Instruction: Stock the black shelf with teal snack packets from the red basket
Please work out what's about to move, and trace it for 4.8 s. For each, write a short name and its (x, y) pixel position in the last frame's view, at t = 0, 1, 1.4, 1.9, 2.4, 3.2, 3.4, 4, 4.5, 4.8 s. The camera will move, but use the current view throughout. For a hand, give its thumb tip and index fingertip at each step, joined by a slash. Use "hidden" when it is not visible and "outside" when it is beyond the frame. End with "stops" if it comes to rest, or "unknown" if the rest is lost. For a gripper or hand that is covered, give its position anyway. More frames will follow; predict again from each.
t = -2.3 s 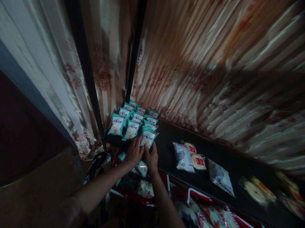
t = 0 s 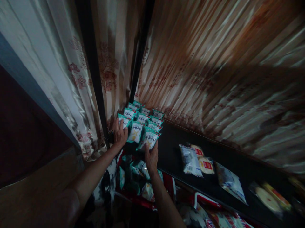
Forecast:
teal snack packet: (150, 140) (147, 139) (148, 138) (147, 134) (143, 136) stops
left hand: (125, 128)/(123, 120) (127, 130)/(122, 121) (127, 130)/(122, 121) (125, 130)/(124, 121) (126, 131)/(124, 122) (135, 138)/(137, 129) (134, 137)/(137, 129) (129, 134)/(130, 125) (135, 137)/(137, 129) (135, 136)/(137, 128)
right hand: (147, 143)/(156, 140) (144, 144)/(156, 140) (145, 145)/(156, 141) (139, 137)/(143, 126) (137, 131)/(139, 121) (130, 129)/(133, 123) (131, 129)/(134, 124) (142, 119)/(142, 113) (145, 115)/(145, 114) (146, 115)/(146, 114)

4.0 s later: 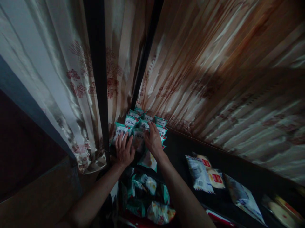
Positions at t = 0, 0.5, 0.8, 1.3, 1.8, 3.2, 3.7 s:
left hand: (133, 147)/(134, 137) (139, 149)/(141, 140) (139, 148)/(141, 139) (139, 148)/(142, 140) (139, 148)/(141, 140) (146, 170)/(148, 157) (147, 169)/(147, 155)
right hand: (147, 130)/(147, 123) (149, 124)/(148, 122) (150, 125)/(149, 122) (153, 118)/(153, 117) (151, 117)/(150, 119) (155, 168)/(158, 158) (160, 157)/(161, 150)

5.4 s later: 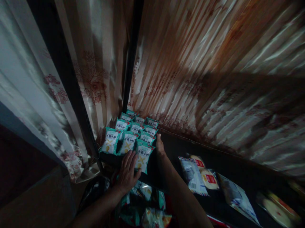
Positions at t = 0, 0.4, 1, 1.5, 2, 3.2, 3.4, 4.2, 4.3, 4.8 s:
left hand: (139, 169)/(138, 155) (139, 169)/(137, 155) (140, 171)/(136, 156) (134, 175)/(131, 159) (125, 189)/(127, 173) unknown
right hand: (159, 134)/(153, 133) (158, 136)/(153, 134) (165, 150)/(160, 146) (170, 191)/(161, 178) (156, 216)/(151, 206) (134, 227)/(134, 220) (136, 225)/(134, 214) (138, 218)/(140, 202) (139, 216)/(141, 202) (139, 217)/(142, 204)

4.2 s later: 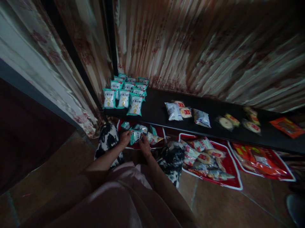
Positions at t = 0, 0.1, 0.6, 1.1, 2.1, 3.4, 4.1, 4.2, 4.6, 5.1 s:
right hand: (139, 140)/(140, 134) (140, 139)/(141, 134) (139, 137)/(141, 133) (140, 136)/(142, 133) (140, 137)/(146, 134) (145, 138)/(145, 136) (141, 141)/(145, 135) (141, 142)/(144, 136) (140, 145)/(140, 138) (141, 148)/(136, 140)

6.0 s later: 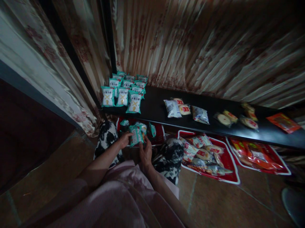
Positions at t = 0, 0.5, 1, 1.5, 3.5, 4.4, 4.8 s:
teal snack packet: (136, 136) (136, 136) (135, 136) (137, 136) (145, 134) (147, 131) (150, 124)
left hand: (135, 134)/(136, 133) (133, 136)/(133, 133) (133, 136)/(134, 132) (132, 134)/(135, 131) (142, 133)/(144, 133) (144, 133)/(142, 127) (148, 126)/(144, 121)
right hand: (142, 143)/(144, 137) (141, 144)/(142, 139) (141, 143)/(141, 137) (143, 144)/(143, 138) (145, 141)/(146, 138) (145, 138)/(148, 134) (149, 131)/(151, 127)

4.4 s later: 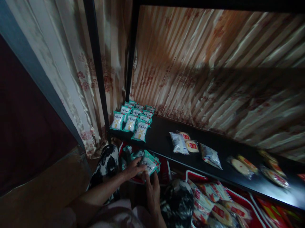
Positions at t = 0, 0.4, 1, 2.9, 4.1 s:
teal snack packet: (150, 164) (154, 156) (161, 140) (162, 121) (160, 116)
left hand: (146, 166)/(145, 158) (151, 158)/(148, 151) (158, 142)/(155, 137) unknown
right hand: (147, 173)/(150, 168) (153, 164)/(155, 160) (161, 145)/(164, 143) (162, 126)/(165, 124) (160, 120)/(165, 118)

